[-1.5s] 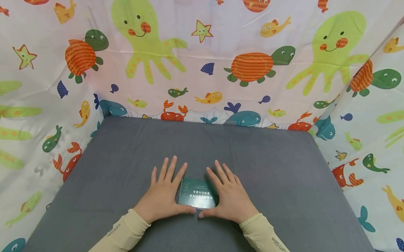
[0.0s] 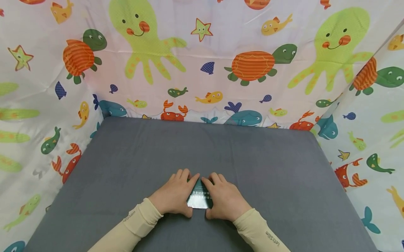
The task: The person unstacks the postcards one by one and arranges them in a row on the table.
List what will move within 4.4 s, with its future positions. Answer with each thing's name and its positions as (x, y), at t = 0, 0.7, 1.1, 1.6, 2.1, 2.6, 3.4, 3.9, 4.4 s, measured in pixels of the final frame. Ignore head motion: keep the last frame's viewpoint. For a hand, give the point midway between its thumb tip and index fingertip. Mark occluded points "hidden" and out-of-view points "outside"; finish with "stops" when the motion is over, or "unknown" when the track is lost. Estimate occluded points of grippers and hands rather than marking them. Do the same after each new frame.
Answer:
green postcard with two lines of white text: (199, 193) (200, 193) (200, 193) (200, 193) (200, 193) (182, 180) (132, 148) (127, 149) (127, 149)
left hand: (198, 191) (198, 191) (198, 191) (198, 190) (199, 190) (179, 177) (131, 147) (126, 146) (127, 148)
right hand: (206, 194) (208, 194) (208, 193) (209, 192) (208, 191) (190, 179) (139, 146) (135, 147) (136, 147)

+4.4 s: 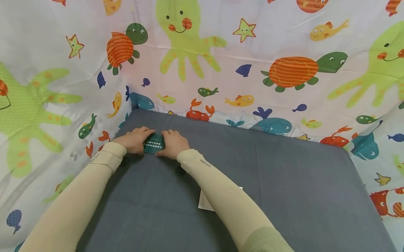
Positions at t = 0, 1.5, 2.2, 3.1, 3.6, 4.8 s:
white postcard with red text: (208, 201) (224, 198) (212, 178) (189, 150) (188, 150) (206, 150)
left hand: (153, 142) (217, 192) (204, 174) (184, 147) (183, 146) (218, 193)
right hand: (162, 143) (233, 197) (219, 178) (197, 151) (196, 151) (226, 194)

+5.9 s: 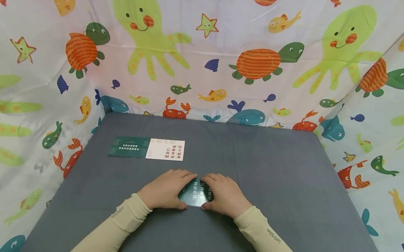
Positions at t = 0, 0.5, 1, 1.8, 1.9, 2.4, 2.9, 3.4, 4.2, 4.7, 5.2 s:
green postcard with three lines of white text: (198, 191) (199, 187) (202, 156) (201, 151) stops
red postcard: hidden (199, 194) (199, 194) (199, 194) (199, 194) (199, 194) (202, 193) (201, 191) (199, 190) (200, 189) (216, 174)
left hand: (195, 190) (196, 183) (199, 155) (197, 150) (197, 150) (200, 156) (196, 189) (196, 188) (196, 186) (196, 187) (213, 170)
right hand: (203, 192) (204, 187) (207, 158) (205, 151) (205, 152) (210, 160) (205, 192) (206, 191) (206, 189) (206, 188) (221, 174)

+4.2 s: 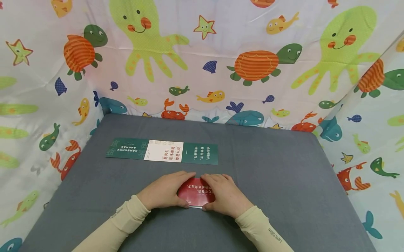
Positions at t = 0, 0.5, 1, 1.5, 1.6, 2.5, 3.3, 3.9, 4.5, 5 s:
red postcard: (196, 192) (197, 191) (214, 176) (236, 155) stops
left hand: (194, 188) (194, 189) (211, 172) (232, 153) (232, 152) (229, 153) (190, 187) (191, 189) stops
right hand: (204, 191) (204, 190) (219, 176) (239, 155) (239, 155) (235, 155) (205, 192) (207, 194) stops

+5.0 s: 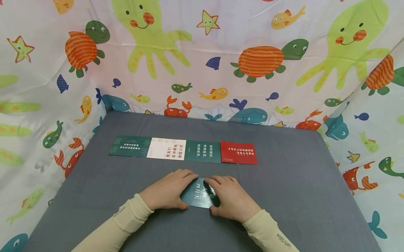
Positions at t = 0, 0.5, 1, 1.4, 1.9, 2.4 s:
teal postcard with large white characters: (200, 193) (201, 192) (201, 191) (206, 188) (258, 158) (275, 154)
left hand: (196, 190) (196, 189) (196, 188) (202, 185) (251, 156) (271, 152)
right hand: (209, 193) (209, 192) (208, 191) (215, 188) (262, 158) (280, 151)

